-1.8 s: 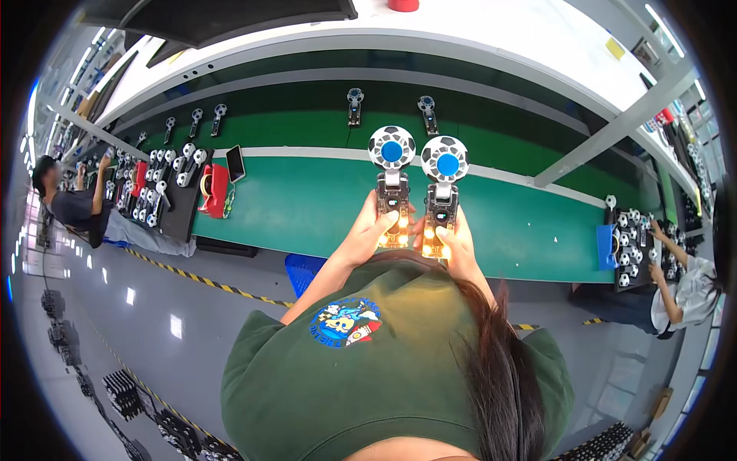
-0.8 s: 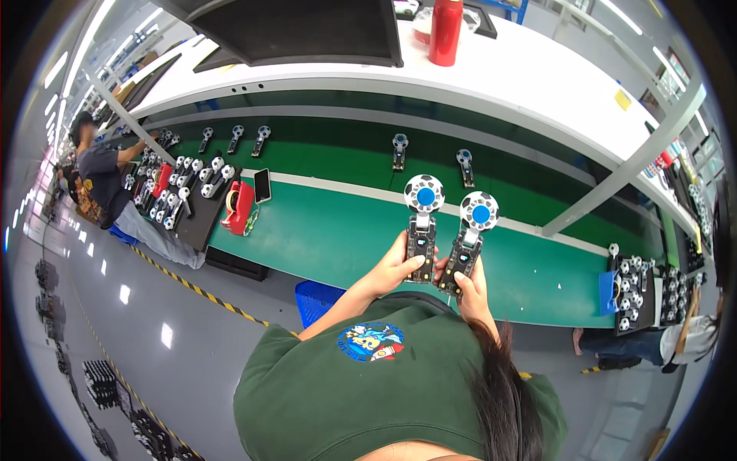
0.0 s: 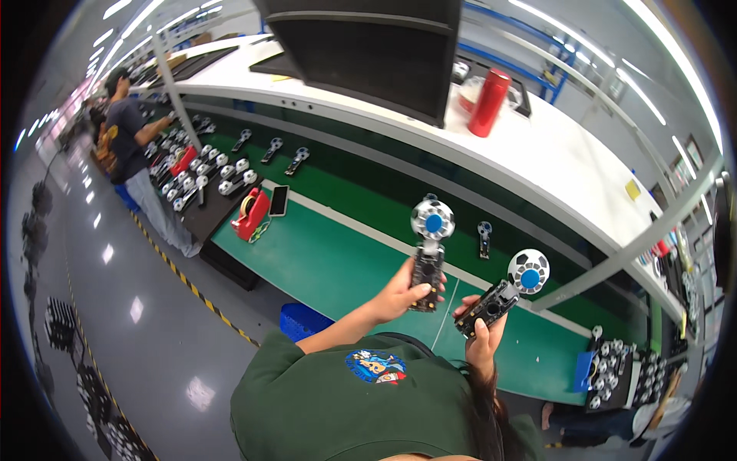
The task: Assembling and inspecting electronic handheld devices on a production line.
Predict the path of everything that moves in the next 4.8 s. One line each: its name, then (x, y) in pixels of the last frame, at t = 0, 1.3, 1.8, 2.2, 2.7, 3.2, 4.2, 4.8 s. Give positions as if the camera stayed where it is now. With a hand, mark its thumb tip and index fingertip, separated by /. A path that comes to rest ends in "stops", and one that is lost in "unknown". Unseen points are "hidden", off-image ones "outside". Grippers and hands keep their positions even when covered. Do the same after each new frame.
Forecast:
soccer-ball handheld fan: (430, 254) (409, 243) (426, 239) (441, 236) (460, 231) stops
soccer-ball handheld fan: (504, 293) (468, 266) (481, 263) (494, 261) (511, 257) stops
soccer-ball handheld fan: (425, 202) (425, 202) (449, 200) (468, 199) (490, 197) (422, 236) (424, 255) (401, 277)
soccer-ball handheld fan: (485, 239) (485, 239) (507, 209) (519, 192) (539, 102) (475, 70) (468, 255) (435, 280)
left hand: (427, 289)/(435, 263) (414, 247)/(405, 243) (452, 235)/(452, 224) (447, 241)/(444, 233) (463, 244)/(464, 245) (390, 265)/(394, 273) (401, 279)/(410, 282) (391, 293)/(391, 290)
right hand: (477, 321)/(486, 293) (467, 262)/(469, 267) (488, 255)/(493, 252) (495, 285)/(490, 281) (539, 132)/(534, 132) (470, 92)/(466, 94) (434, 304)/(438, 295) (415, 309)/(417, 298)

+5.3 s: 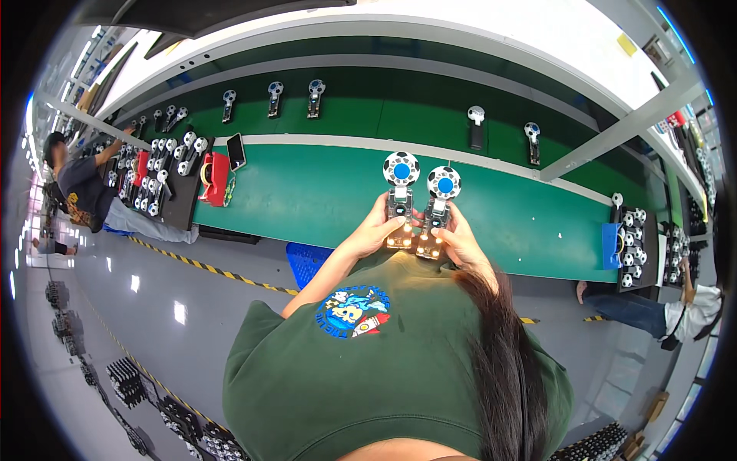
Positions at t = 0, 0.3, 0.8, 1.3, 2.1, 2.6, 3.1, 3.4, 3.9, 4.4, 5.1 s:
soccer-ball handheld fan: (400, 197) (397, 198) (391, 196) (387, 191) (378, 168) (363, 111) (276, 100) (388, 122) (359, 119) (370, 114) (380, 110)
soccer-ball handheld fan: (438, 210) (441, 206) (436, 206) (433, 202) (444, 183) (494, 150) (622, 230) (523, 160) (602, 137) (556, 136) (345, 160)
left hand: (401, 218)/(401, 195) (402, 220)/(401, 195) (397, 217)/(398, 193) (393, 213)/(394, 189) (382, 199)/(387, 169) (373, 150)/(372, 106) (319, 105)/(308, 100) (343, 94)/(345, 96) (362, 113)/(364, 121) (378, 122)/(364, 119) (358, 180)/(357, 182)
right hand: (435, 232)/(435, 203) (436, 231)/(436, 196) (432, 228)/(432, 196) (429, 226)/(429, 194) (433, 213)/(436, 170) (477, 192)/(480, 130) (619, 249)/(618, 209) (534, 155)/(536, 147) (619, 145)/(605, 122) (547, 133)/(553, 133) (359, 161)/(355, 161)

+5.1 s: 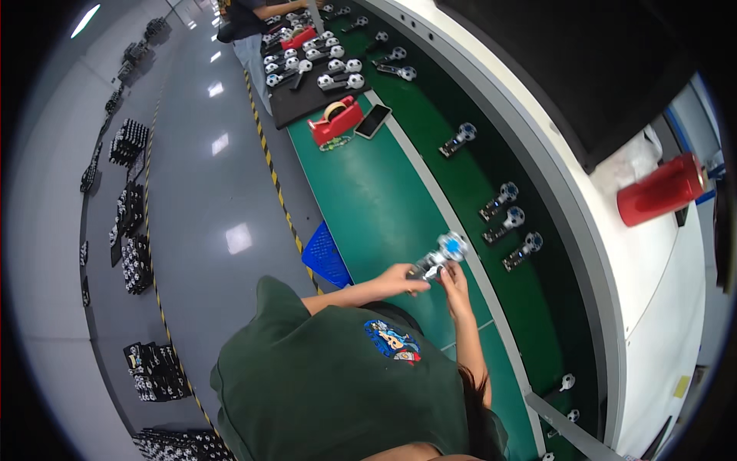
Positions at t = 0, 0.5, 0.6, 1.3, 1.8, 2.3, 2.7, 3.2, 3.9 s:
soccer-ball handheld fan: (435, 260) (286, 113) (276, 107) (285, 102) stops
soccer-ball handheld fan: (499, 202) (499, 202) (499, 202) (496, 209) (454, 248) (384, 204) (350, 176) (339, 169) (343, 162)
soccer-ball handheld fan: (523, 250) (529, 274) (525, 266) (461, 299) (474, 344) (455, 242) (441, 225) (416, 219) (426, 218)
left hand: (425, 285)/(423, 280) (294, 119)/(287, 131) (280, 117)/(268, 123) (492, 236)/(486, 220) (453, 260)/(453, 262) (392, 227)/(403, 222) (362, 208)/(378, 197) (346, 198)/(364, 190) (346, 194)/(364, 180)
right hand: (443, 271)/(441, 263) (508, 278)/(517, 285) (507, 268)/(512, 279) (452, 306)/(447, 304) (475, 352)/(469, 346) (431, 253)/(433, 241) (390, 229)/(407, 212) (367, 222)/(388, 205) (360, 219)/(388, 198)

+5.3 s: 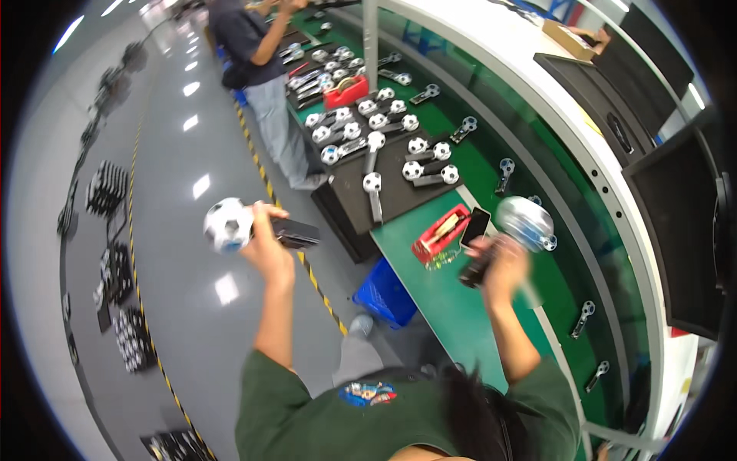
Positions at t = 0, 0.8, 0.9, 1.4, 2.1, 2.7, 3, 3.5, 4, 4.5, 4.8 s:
soccer-ball handheld fan: (583, 318) (583, 318) (583, 318) (595, 317) (582, 290) (571, 274) (567, 276) (552, 276) (544, 303) (542, 403) (543, 406)
soccer-ball handheld fan: (259, 228) (335, 186) stops
soccer-ball handheld fan: (507, 240) (564, 256) stops
soccer-ball handheld fan: (548, 230) (548, 230) (548, 230) (554, 253) (571, 262) (568, 263) (563, 263) (547, 268) (537, 282) (521, 384) (517, 378)
left hand: (276, 207)/(272, 204) (451, 285)/(456, 278) (494, 289)/(500, 281) (532, 238)/(530, 228) (549, 263)/(546, 261) (545, 268)/(547, 258) (545, 269)/(548, 257) (529, 279)/(532, 260) (516, 278)/(513, 265) (503, 376)/(499, 373) (500, 378)/(493, 372)
right hand: (499, 240)/(493, 236) (525, 310)/(529, 310) (558, 336)/(569, 341) (579, 321)/(580, 322) (561, 303)/(559, 298) (550, 284)/(546, 275) (550, 285)/(546, 277) (538, 285)/(535, 277) (523, 301)/(523, 296) (521, 399)/(518, 394) (521, 402)/(519, 398)

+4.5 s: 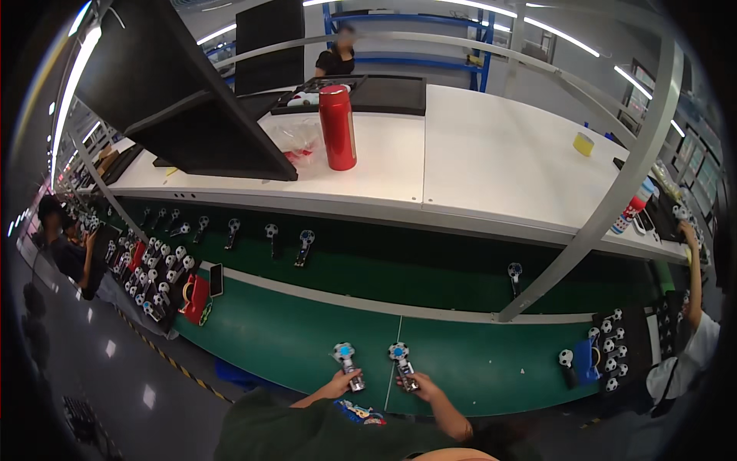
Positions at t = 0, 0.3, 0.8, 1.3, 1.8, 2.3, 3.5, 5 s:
soccer-ball handheld fan: (403, 365) (410, 367) (401, 339) (402, 332) (321, 350) (257, 327) (250, 321) (250, 321)
soccer-ball handheld fan: (273, 239) (273, 239) (273, 239) (273, 239) (273, 239) (273, 239) (300, 266) (205, 299)
soccer-ball handheld fan: (349, 365) (369, 363) (375, 343) (379, 338) (311, 355) (241, 329) (226, 322) (226, 322)
soccer-ball handheld fan: (304, 247) (304, 247) (304, 247) (304, 247) (304, 247) (304, 247) (334, 285) (270, 312)
left hand: (357, 371)/(358, 371) (376, 374)/(371, 373) (378, 355)/(375, 355) (384, 349)/(380, 348) (320, 361)/(318, 363) (248, 340)/(241, 335) (308, 290)/(312, 297) (247, 329)/(259, 313)
right hand: (408, 376)/(404, 374) (413, 378)/(412, 376) (399, 352)/(393, 354) (399, 346)/(396, 345) (332, 361)/(331, 361) (266, 346)/(273, 333) (341, 297)/(338, 299) (273, 337)/(280, 319)

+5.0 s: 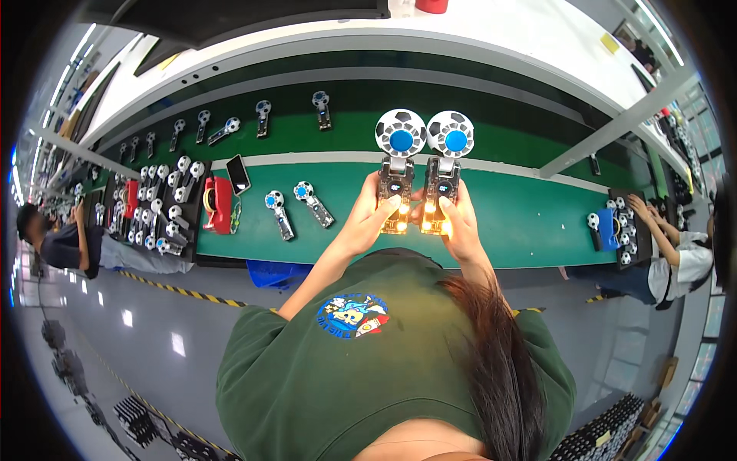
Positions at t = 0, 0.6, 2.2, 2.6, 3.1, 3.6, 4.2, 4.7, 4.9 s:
soccer-ball handheld fan: (397, 168) (405, 168) (211, 118) (347, 132) (368, 112) (443, 51) stops
soccer-ball handheld fan: (443, 171) (455, 168) (619, 197) (426, 152) (433, 130) stops
left hand: (394, 201)/(396, 178) (400, 204)/(397, 172) (222, 127)/(211, 131) (351, 138)/(343, 140) (408, 20)/(406, 6) outside outside outside outside
right hand: (441, 202)/(436, 179) (450, 209)/(445, 174) (588, 187)/(584, 173) (422, 149)/(428, 151) outside outside outside outside outside

